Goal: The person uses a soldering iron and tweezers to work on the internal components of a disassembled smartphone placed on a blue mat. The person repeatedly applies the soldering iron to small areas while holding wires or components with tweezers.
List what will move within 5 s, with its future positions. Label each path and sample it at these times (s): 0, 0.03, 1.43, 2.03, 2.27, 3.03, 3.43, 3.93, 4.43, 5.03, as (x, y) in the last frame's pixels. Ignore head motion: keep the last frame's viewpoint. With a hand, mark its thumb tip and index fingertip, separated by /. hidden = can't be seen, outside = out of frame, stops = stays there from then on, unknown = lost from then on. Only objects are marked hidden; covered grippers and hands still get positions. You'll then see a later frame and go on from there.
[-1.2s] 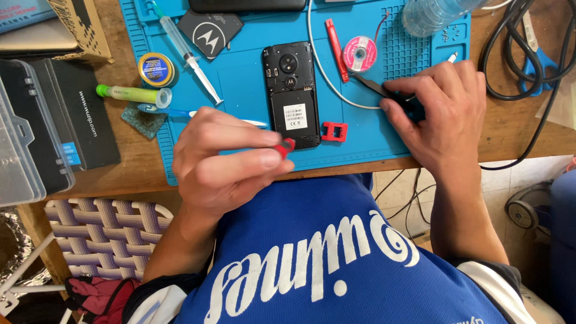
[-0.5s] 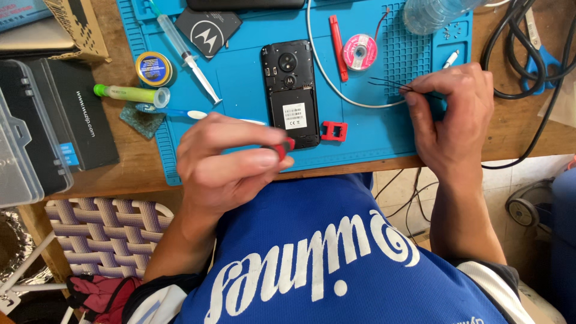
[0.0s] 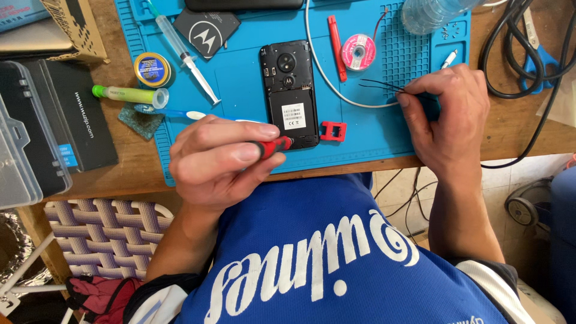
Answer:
red and black precision screwdriver: (270, 147) (268, 147) (268, 143) (267, 151) (266, 143) (245, 141) (240, 126) (231, 133) (235, 129) (233, 128)
black tweezers: (399, 89) (399, 89) (395, 89) (394, 88) (394, 83) (364, 92) stops
left hand: (280, 155)/(249, 153) (278, 154)/(247, 151) (277, 152)/(245, 147) (276, 159)/(245, 163) (273, 149)/(245, 144) (242, 143)/(246, 152) (237, 139)/(246, 137) (261, 174)/(242, 180) (265, 174)/(245, 180) (267, 173)/(253, 173)
right hand: (404, 89)/(413, 90) (405, 89)/(412, 91) (403, 87)/(410, 89) (401, 87)/(410, 89) (400, 88)/(401, 84) (285, 142)/(285, 144) (287, 136)/(276, 139) (267, 130)/(267, 131) (267, 136)/(268, 141) (295, 163)/(258, 134)

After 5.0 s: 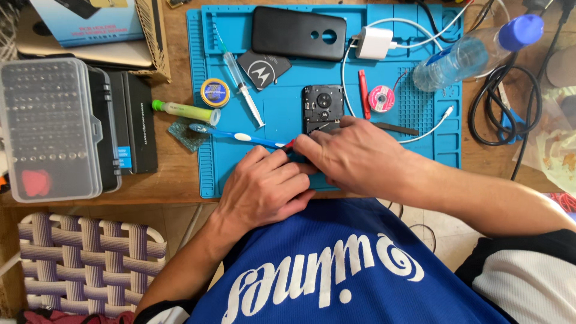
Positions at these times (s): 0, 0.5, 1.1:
right hand: (332, 182)/(308, 153) (326, 167)/(309, 156) (323, 164)/(309, 159)

